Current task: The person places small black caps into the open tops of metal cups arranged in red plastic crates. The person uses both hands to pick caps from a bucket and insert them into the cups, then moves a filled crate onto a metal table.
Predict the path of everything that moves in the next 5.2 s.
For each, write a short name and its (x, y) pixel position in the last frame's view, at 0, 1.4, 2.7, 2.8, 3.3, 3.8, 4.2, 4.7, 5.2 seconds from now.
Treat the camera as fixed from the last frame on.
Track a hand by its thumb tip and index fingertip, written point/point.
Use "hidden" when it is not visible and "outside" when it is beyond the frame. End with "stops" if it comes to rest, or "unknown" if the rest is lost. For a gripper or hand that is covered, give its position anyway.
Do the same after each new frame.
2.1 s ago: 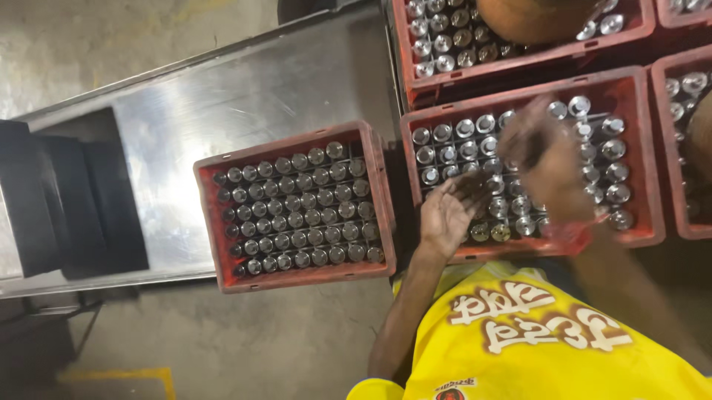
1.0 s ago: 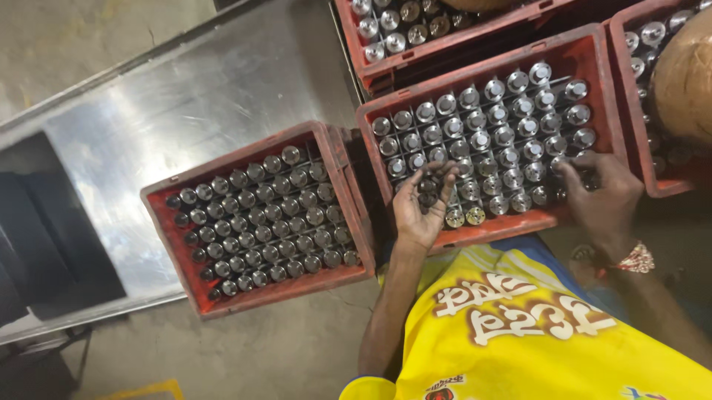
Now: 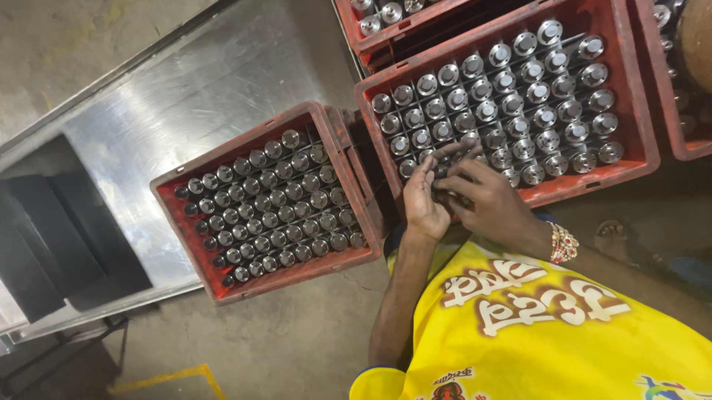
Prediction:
handful of small black caps: (443, 183) (438, 174) (432, 174) (434, 174) (446, 184) (433, 179) (430, 177) (433, 178) (427, 172)
left hand: (428, 157)/(457, 145) (421, 152)/(446, 132) (424, 153)/(449, 142) (425, 152)/(450, 141) (436, 156)/(457, 150) (423, 150)/(454, 139) (422, 150)/(452, 136) (422, 154)/(448, 146) (415, 151)/(438, 143)
right hand: (448, 203)/(441, 186) (456, 168)/(448, 152) (524, 163)/(531, 155) (522, 168)/(528, 155) (466, 168)/(461, 160) (517, 157)/(516, 149) (504, 154)/(500, 138) (463, 166)/(464, 149) (489, 184)/(484, 168)

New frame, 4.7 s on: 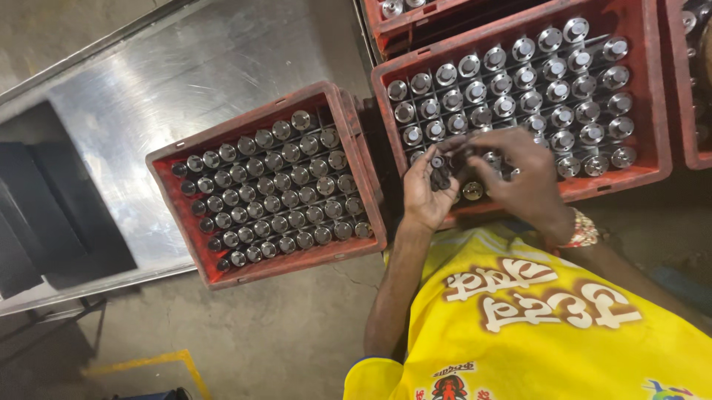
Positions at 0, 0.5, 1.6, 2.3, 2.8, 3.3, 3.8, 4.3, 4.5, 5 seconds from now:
handful of small black caps: (441, 172) (435, 166) (421, 172) (412, 171) (411, 167) (407, 168) (410, 165) (415, 168) (407, 168) (397, 169)
left hand: (431, 147)/(458, 141) (424, 144)/(449, 137) (411, 150)/(435, 139) (395, 151)/(415, 143) (394, 150)/(413, 142) (392, 151)/(410, 142) (394, 148)/(412, 141) (402, 147)/(427, 124) (390, 148)/(411, 131) (378, 152)/(396, 141)
right hand: (475, 162)/(478, 143) (496, 182)/(494, 165) (471, 175)/(479, 160) (478, 127)/(473, 112) (469, 110)/(481, 108) (472, 150)/(470, 138) (460, 181)/(452, 152) (429, 169)/(423, 155) (439, 166)/(439, 155) (452, 206)/(436, 179)

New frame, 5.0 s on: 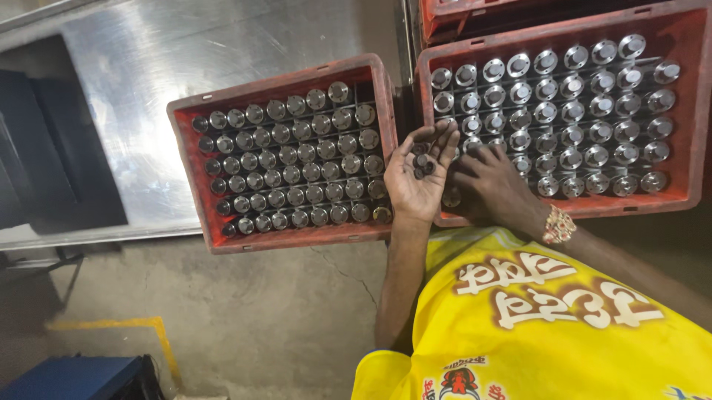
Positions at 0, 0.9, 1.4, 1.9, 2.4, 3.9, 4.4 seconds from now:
handful of small black caps: (423, 160) (429, 170) (422, 166) (425, 170) (426, 166) (440, 158) (440, 154)
left hand: (406, 140)/(427, 131) (410, 151)/(435, 140) (404, 150)/(424, 142) (408, 153)/(428, 147) (409, 147)/(428, 143) (421, 146)/(442, 145) (422, 140)/(443, 139)
right hand: (468, 207)/(457, 178) (454, 186)/(445, 176) (455, 216)/(449, 189) (459, 224)/(439, 193) (462, 222)/(453, 207) (497, 197)/(480, 187) (480, 196)/(479, 172)

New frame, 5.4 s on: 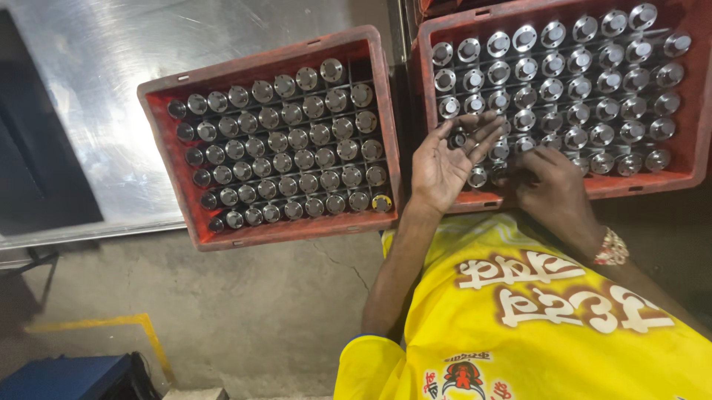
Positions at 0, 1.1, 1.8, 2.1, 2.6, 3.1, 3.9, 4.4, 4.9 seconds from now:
handful of small black caps: (457, 138) (475, 152) (469, 147) (476, 152) (475, 159) (476, 157) hidden hidden hidden
left hand: (447, 124)/(472, 121) (464, 136)/(494, 127) (462, 131)/(491, 129) (465, 134)/(495, 132) (476, 134)/(513, 133) (476, 134)/(510, 133) (504, 147)/(540, 149) (533, 190)/(547, 173) (532, 207)/(540, 193)
right hand: (505, 179)/(515, 169) (486, 164)/(494, 147) (517, 198)/(525, 183) (511, 170)/(516, 157) (565, 169)/(576, 161) (537, 199)/(548, 181) (531, 189)/(540, 170) (561, 190)/(571, 180) outside

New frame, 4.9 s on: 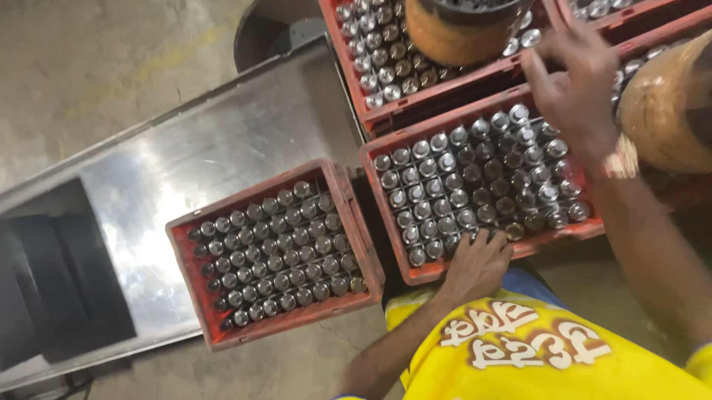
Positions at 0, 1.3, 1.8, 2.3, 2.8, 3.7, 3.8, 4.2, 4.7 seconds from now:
handful of small black caps: hidden hidden hidden (439, 207) (438, 212) (454, 229) (456, 225) (447, 216) (443, 211)
left hand: (498, 266)/(503, 252) (419, 181)/(435, 166) (425, 191)/(451, 184) (428, 191)/(445, 189) (426, 196)/(442, 194) (452, 202)/(481, 192) (453, 200)/(482, 194) (445, 195)/(471, 190) (437, 193)/(459, 189)
right hand: (530, 63)/(531, 68) (493, 59)/(492, 89) (428, 215)/(427, 211) (542, 221)/(554, 218) (527, 235)/(532, 226) (469, 230)/(470, 216) (481, 229)/(482, 219) (572, 220)/(574, 213) (558, 225)/(557, 202)

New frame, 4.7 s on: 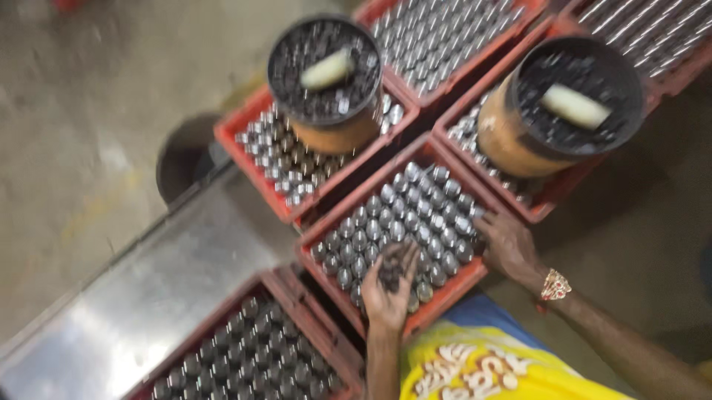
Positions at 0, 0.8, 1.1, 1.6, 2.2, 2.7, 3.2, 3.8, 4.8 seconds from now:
handful of small black caps: (390, 272) (401, 281) (401, 281) (398, 277) (393, 281) (391, 279) (384, 272) (376, 281) hidden
left hand: (379, 258)/(396, 247) (387, 262)/(401, 245) (389, 265)/(405, 249) (385, 265)/(401, 251) (383, 268)/(397, 257) (379, 266)/(394, 258) (372, 261)/(383, 257) (374, 269)/(383, 266) (314, 318)/(301, 323)
right hand: (491, 246)/(480, 227) (417, 276)/(413, 264) (416, 286)/(413, 274) (418, 282)/(418, 272) (494, 232)/(490, 218) (497, 235)/(501, 226) (502, 237)/(503, 228) (391, 245)/(378, 255) (324, 94)/(301, 68)

